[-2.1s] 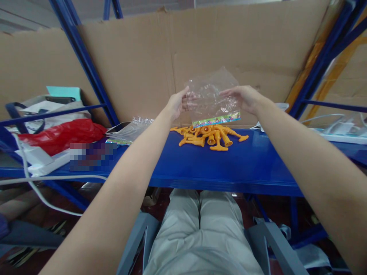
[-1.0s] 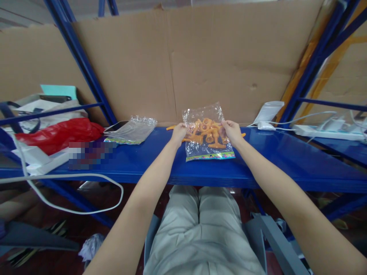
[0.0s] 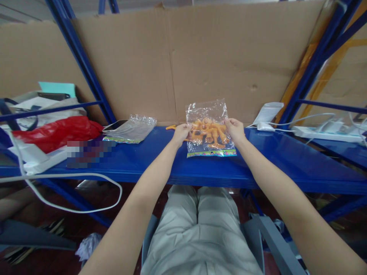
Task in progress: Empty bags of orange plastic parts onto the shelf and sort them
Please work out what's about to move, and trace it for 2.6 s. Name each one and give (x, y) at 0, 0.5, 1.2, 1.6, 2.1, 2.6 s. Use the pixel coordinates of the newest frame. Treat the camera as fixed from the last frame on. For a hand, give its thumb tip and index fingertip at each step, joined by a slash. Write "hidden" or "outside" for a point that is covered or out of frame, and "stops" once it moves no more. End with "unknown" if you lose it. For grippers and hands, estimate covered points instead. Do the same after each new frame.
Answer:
left hand: (193, 124)/(190, 129) (187, 125)/(185, 126) (190, 127)/(185, 120) (192, 128)/(188, 121) (188, 129)/(185, 119) (216, 139)/(215, 119)
right hand: (222, 114)/(223, 123) (219, 117)/(219, 124) (219, 118)/(219, 123) (219, 125)/(222, 114) (216, 126)/(215, 120) (220, 124)/(222, 114)

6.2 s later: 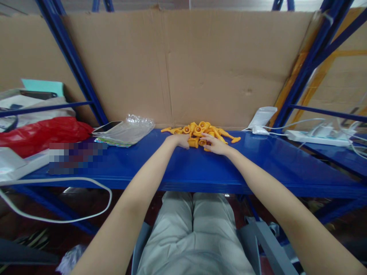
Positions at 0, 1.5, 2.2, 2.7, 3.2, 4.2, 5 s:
left hand: (187, 148)/(190, 141) (189, 130)/(193, 123) (190, 131)/(193, 125) (187, 129)/(189, 125) (191, 130)/(194, 124) (191, 135)/(196, 129) (192, 134)/(193, 129)
right hand: (203, 145)/(196, 140) (206, 131)/(206, 126) (208, 128)/(207, 127) (204, 124)/(202, 119) (212, 118)/(212, 131) (212, 122)/(213, 132) (212, 123)/(211, 127)

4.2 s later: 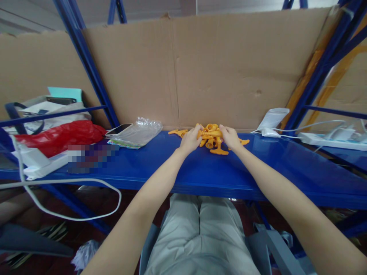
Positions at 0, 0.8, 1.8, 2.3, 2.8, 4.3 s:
orange plastic sleeve cap: (214, 133) (215, 131) (220, 132) (221, 131) (225, 131) (239, 130)
left hand: (199, 137)/(203, 131) (199, 136)/(200, 132) (196, 135)/(196, 131) (195, 136)/(196, 131) (196, 134)/(195, 130) (198, 137)/(198, 133)
right hand: (219, 124)/(221, 134) (220, 126)/(218, 129) (220, 134)/(217, 129) (221, 134)/(217, 129) (221, 132)/(221, 128) (236, 135)/(236, 134)

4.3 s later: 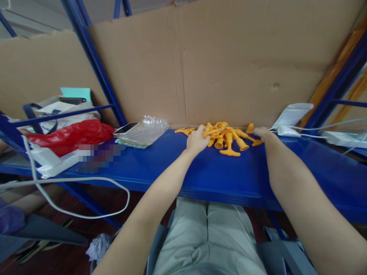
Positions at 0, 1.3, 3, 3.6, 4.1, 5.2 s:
orange T-handle corkscrew: (206, 133) (214, 135) (218, 112) (175, 134) (170, 131) hidden
left hand: (206, 136)/(206, 131) (213, 141)/(216, 125) (213, 128)/(214, 129) (175, 140)/(174, 142) (168, 135)/(169, 139) (181, 134)/(182, 132)
right hand: (247, 133)/(247, 132) (220, 138)/(225, 144) (221, 134)/(220, 130) (220, 142)/(214, 139) (220, 143)/(213, 140) (219, 143)/(213, 143)

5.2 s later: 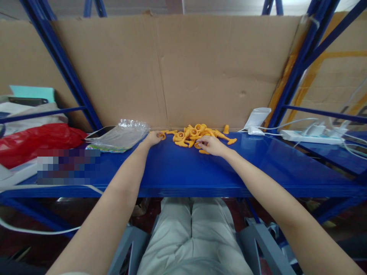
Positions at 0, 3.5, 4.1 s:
left hand: (163, 137)/(164, 135) (155, 138)/(152, 136) unknown
right hand: (199, 144)/(193, 144) (178, 144)/(178, 141) (184, 140)/(182, 134)

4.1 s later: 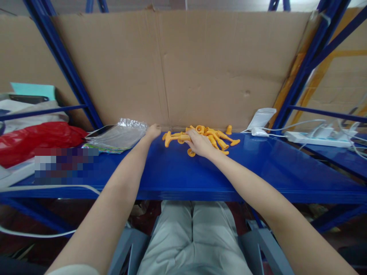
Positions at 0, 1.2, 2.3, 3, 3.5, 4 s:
orange T-handle corkscrew: (169, 138) (180, 128) (178, 124) (178, 125) stops
orange plastic sleeve cap: (185, 137) (196, 127) (196, 125) (197, 124) (198, 124) (207, 123)
right hand: (186, 140)/(184, 134) (200, 130)/(198, 124) (198, 128)/(197, 122) (200, 128)/(196, 119) (204, 129)/(197, 122) (211, 127)/(207, 120)

